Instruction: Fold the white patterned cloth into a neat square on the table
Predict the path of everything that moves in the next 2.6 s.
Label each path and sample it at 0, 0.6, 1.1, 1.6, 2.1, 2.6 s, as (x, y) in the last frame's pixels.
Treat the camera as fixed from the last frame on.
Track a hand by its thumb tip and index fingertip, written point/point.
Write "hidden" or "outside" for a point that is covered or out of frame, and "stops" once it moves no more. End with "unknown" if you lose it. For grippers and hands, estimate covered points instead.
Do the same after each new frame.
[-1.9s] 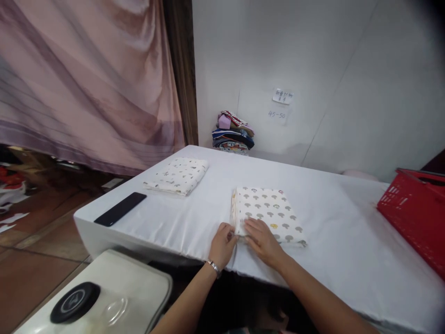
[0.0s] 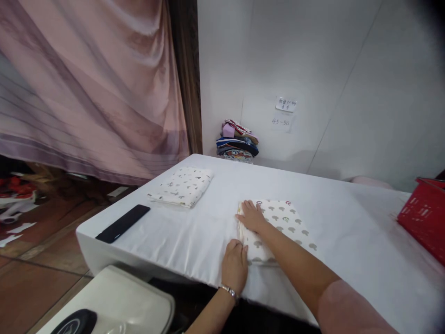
left hand: (245, 246)/(247, 255) (245, 246)/(247, 255) (244, 242)/(246, 253) (246, 230)/(245, 238) (247, 222)/(244, 229) (244, 216)/(242, 224)
right hand: (237, 215)/(240, 204) (247, 210)/(250, 200) (251, 231)/(248, 220) (283, 230)/(280, 219) (284, 234)/(282, 224) (287, 229)/(286, 221)

